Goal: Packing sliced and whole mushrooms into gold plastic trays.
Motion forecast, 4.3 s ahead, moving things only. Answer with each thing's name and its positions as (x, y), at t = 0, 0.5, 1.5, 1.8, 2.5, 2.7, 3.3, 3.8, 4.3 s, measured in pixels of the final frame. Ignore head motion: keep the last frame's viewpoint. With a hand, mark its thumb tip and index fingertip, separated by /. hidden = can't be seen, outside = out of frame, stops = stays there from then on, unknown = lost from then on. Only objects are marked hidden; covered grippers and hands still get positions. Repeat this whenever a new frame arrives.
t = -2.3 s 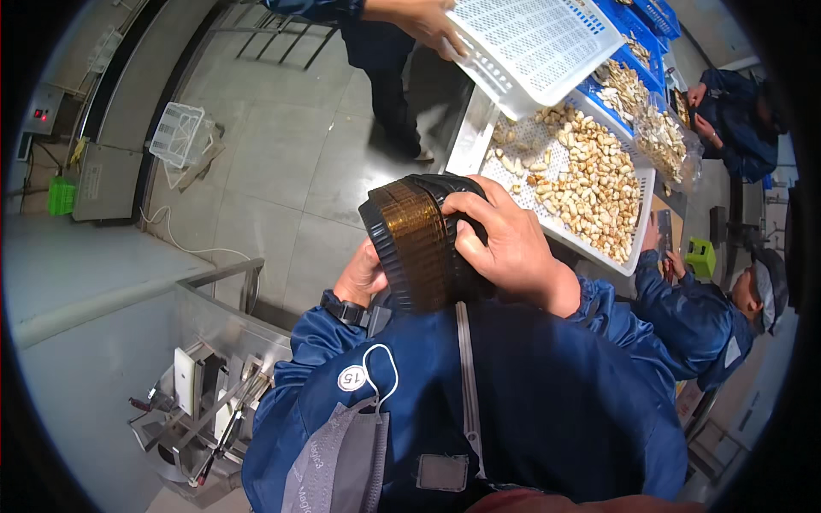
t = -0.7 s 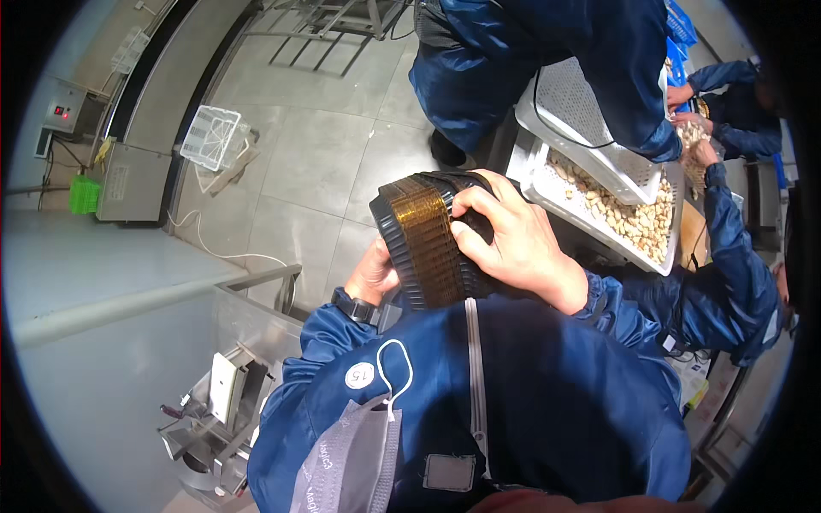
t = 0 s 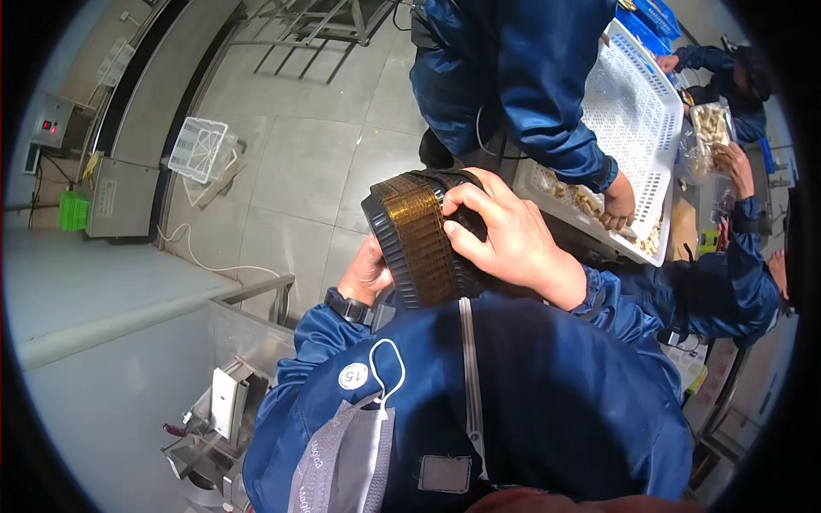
right hand: (454, 231)/(455, 205) (451, 228)/(453, 202) (452, 231)/(453, 209) (451, 231)/(452, 209) (454, 228)/(452, 208) (453, 229)/(453, 209) (457, 229)/(457, 211) (459, 226)/(461, 209) (466, 223)/(475, 203)

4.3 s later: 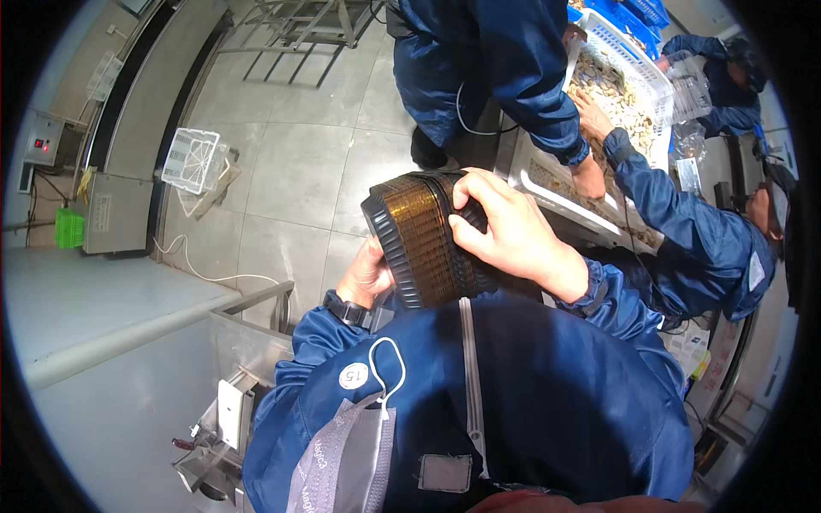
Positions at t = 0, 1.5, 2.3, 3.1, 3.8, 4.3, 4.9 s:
stack of black and gold plastic trays: (425, 240) (426, 241) (416, 236) (395, 208) (386, 272) (310, 291) (278, 289)
left hand: (378, 244)/(412, 213) (372, 244)/(415, 217) (375, 239)/(410, 206) (326, 199)/(376, 172) (349, 326)/(358, 287) (303, 339)/(293, 293) (296, 327)/(281, 302)
right hand: (460, 220)/(468, 200) (470, 248)/(465, 229) (432, 282)/(443, 218) (411, 182)/(389, 146) (358, 241)/(365, 251) (304, 304)/(295, 297) (268, 300)/(270, 298)

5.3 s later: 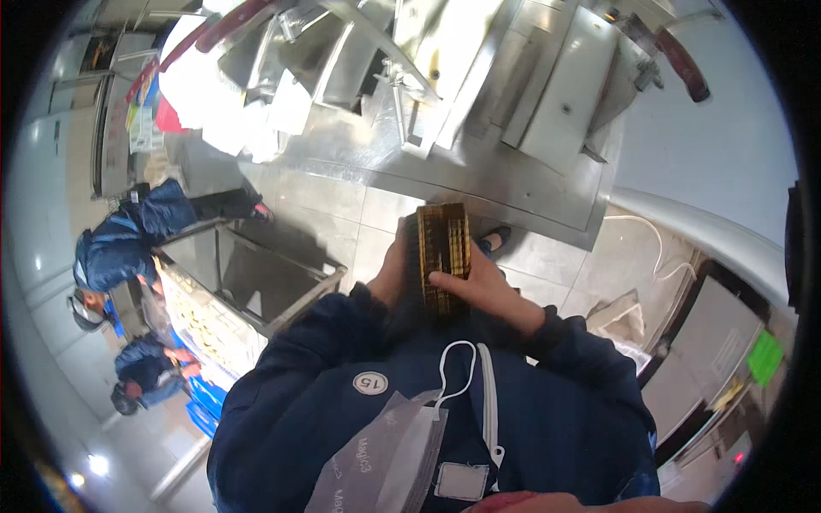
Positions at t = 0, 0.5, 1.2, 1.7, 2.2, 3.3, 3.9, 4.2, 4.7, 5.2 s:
stack of black and gold plastic trays: (439, 258) (367, 253) (372, 186) (371, 176) stops
left hand: (404, 217)/(441, 222) (333, 223)/(374, 222) (364, 143)/(390, 162) (372, 192)/(372, 127) (376, 196)/(393, 142) stops
right hand: (434, 276)/(446, 237) (353, 272)/(372, 235) (356, 192)/(385, 176) (352, 197)/(384, 170) (360, 200)/(371, 184) (390, 188)/(393, 187) (391, 188)/(393, 185) (389, 191)/(396, 189) (386, 191)/(391, 183) (400, 177)/(406, 176)

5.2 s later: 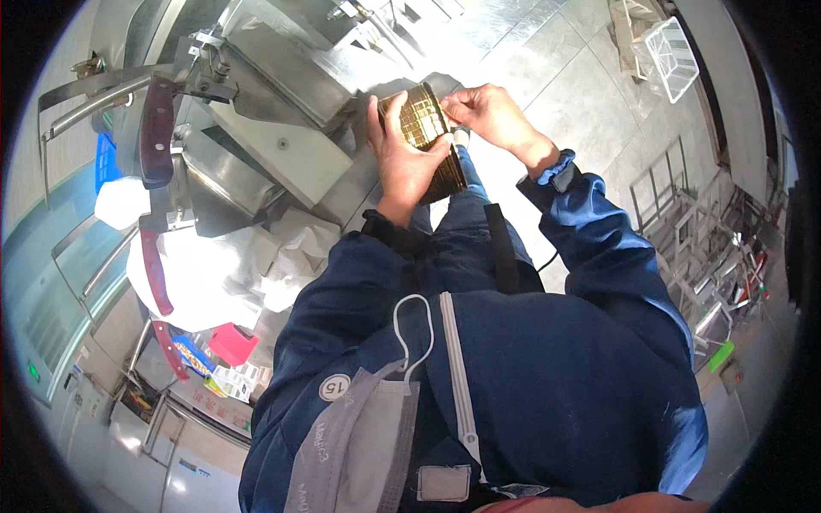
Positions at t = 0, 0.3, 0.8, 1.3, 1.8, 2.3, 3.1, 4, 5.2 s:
right hand: (444, 107)/(443, 105) (440, 91)/(442, 94) (442, 90)/(441, 87) (440, 91)/(439, 92) (441, 89)/(441, 86) (443, 89)/(444, 88) (459, 94)/(456, 85) (447, 110)/(450, 110) (446, 110)/(451, 106)

